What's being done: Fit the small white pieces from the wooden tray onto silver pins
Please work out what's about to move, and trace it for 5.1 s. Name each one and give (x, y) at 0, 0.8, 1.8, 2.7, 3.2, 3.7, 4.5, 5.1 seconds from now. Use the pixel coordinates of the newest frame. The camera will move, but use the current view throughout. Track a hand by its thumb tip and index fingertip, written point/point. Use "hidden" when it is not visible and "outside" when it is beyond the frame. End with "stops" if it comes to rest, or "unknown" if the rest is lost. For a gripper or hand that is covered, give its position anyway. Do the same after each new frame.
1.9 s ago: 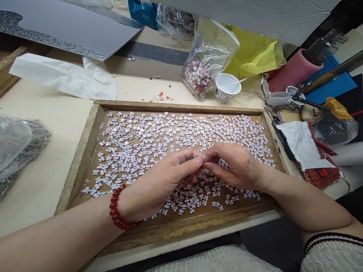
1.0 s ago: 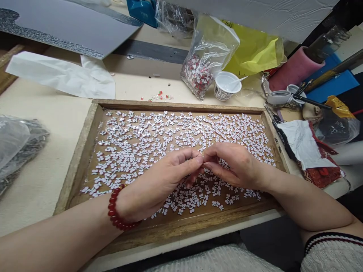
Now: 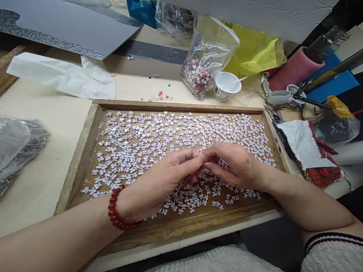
bunch of silver pins with white pieces: (188, 176) (188, 176) (188, 176) (189, 176) (189, 177) (190, 176) (188, 171) (188, 167)
left hand: (209, 156)/(201, 172) (209, 156)/(200, 173) (209, 156)/(201, 172) (209, 156)/(202, 173) (209, 155)/(204, 173) (208, 157)/(203, 171) (201, 151)/(200, 165) (197, 146)/(192, 162)
right hand: (207, 166)/(206, 165) (206, 166)/(205, 164) (207, 166)/(206, 165) (207, 166)/(207, 165) (208, 166)/(206, 165) (208, 166)/(207, 164) (214, 155)/(212, 156) (219, 151)/(219, 148)

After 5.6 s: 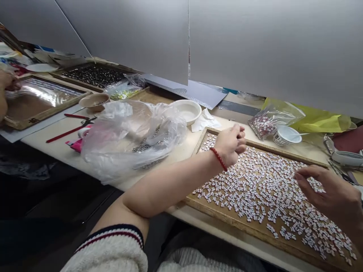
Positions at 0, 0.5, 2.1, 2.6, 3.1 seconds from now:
left hand: (237, 125)/(243, 130) (198, 96)/(196, 97) (158, 127)/(159, 125) (160, 135)/(158, 135) (162, 141)/(162, 135)
right hand: (296, 176)/(298, 175) (307, 182)/(309, 179) unknown

